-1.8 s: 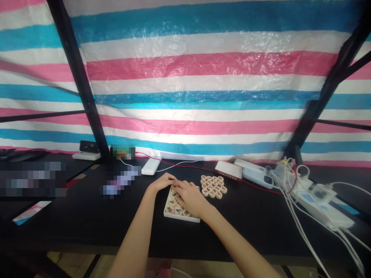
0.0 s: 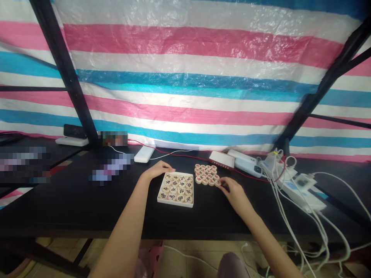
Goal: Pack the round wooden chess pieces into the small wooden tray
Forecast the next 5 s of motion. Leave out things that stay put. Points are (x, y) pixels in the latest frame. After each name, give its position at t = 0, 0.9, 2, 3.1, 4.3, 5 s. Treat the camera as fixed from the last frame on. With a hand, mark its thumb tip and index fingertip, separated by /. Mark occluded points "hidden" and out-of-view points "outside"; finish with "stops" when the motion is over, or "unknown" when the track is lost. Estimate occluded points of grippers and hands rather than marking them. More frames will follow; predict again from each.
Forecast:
small square white tray: (176, 189) (164, 180) (160, 182) stops
round wooden chess piece, black character: hidden hidden hidden hidden (170, 169) (188, 164)
left hand: (175, 171)/(174, 174) (162, 166)/(162, 168) stops
right hand: (220, 186)/(219, 184) (173, 170)/(173, 171) (166, 172)/(169, 171) (172, 170)/(172, 172) (169, 172)/(170, 172) (190, 161)/(188, 161)

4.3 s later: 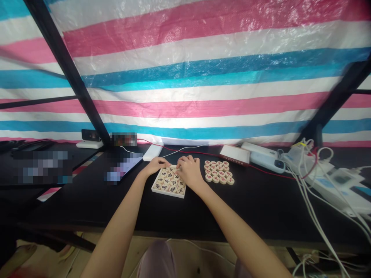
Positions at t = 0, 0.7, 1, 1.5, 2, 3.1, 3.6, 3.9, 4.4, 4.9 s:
round wooden chess piece, black character: (178, 168) (197, 161) (198, 162) (201, 166) (202, 164) hidden hidden hidden hidden hidden
right hand: (177, 170)/(178, 170) (199, 158)/(196, 158) (197, 160)/(196, 160) (202, 161)/(199, 160) (201, 163)/(201, 163) (183, 174)/(185, 170) (183, 175)/(187, 172) (182, 174)/(188, 171) stops

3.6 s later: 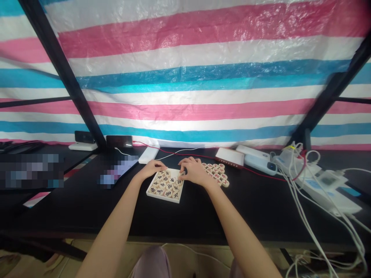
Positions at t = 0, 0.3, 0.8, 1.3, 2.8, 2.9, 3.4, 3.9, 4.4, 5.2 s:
round wooden chess piece, black character: (182, 173) (182, 173) (182, 173) (184, 173) (192, 163) stops
round wooden chess piece, black character: hidden hidden hidden hidden hidden hidden hidden (177, 180) (180, 175) (185, 163)
right hand: (179, 178)/(183, 175) (178, 177)/(184, 174) (177, 177)/(180, 175) (178, 175)/(182, 174) (200, 164)/(191, 164) (201, 165)/(191, 163) (200, 165)/(191, 163) (175, 178)/(181, 178) (178, 183)/(178, 179) (188, 160)/(188, 158)

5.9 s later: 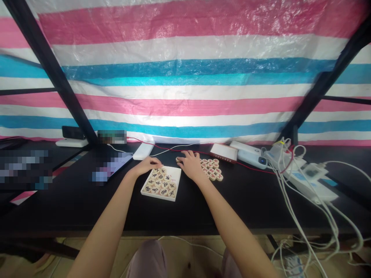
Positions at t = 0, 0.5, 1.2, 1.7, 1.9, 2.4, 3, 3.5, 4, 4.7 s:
round wooden chess piece, black character: hidden hidden hidden hidden hidden (173, 182) (173, 166) (175, 158) stops

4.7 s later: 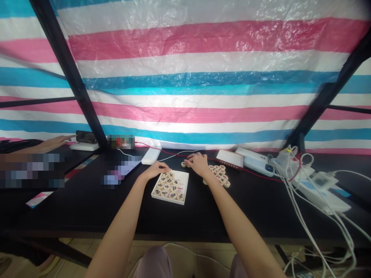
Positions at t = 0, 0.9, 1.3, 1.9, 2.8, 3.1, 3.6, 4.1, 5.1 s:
round wooden chess piece, black character: hidden (175, 178) (186, 167) (185, 167) hidden hidden (183, 167) stops
round wooden chess piece, black character: hidden hidden hidden hidden (173, 178) (174, 178) (191, 167) (191, 167) hidden
right hand: (185, 159)/(186, 164) (177, 182)/(174, 176) (186, 170)/(186, 166) (185, 170)/(184, 166) (175, 179)/(177, 179) (177, 177)/(176, 176) (192, 169)/(193, 167) (191, 169)/(193, 170) (174, 184)/(171, 179)

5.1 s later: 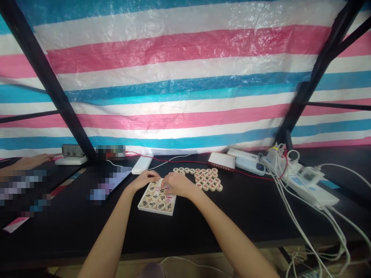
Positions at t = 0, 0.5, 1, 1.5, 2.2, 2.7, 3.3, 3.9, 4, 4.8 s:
round wooden chess piece, black character: (162, 190) (170, 174) (187, 175) (188, 174) (186, 176) stops
round wooden chess piece, black character: hidden hidden hidden hidden (162, 198) (175, 178) (194, 174) (192, 174) stops
left hand: (161, 180)/(161, 182) (161, 179)/(161, 182) (162, 179)/(161, 181) (163, 179)/(162, 181) (162, 180)/(162, 182) (162, 180)/(162, 182) (162, 180)/(161, 182) (162, 180)/(161, 182) (162, 180)/(161, 182) (164, 170)/(166, 175)
right hand: (166, 194)/(163, 190) (172, 177)/(171, 173) (187, 177)/(188, 176) (188, 175)/(189, 175) (168, 202)/(162, 199) (176, 181)/(172, 177) (194, 175)/(192, 173) stops

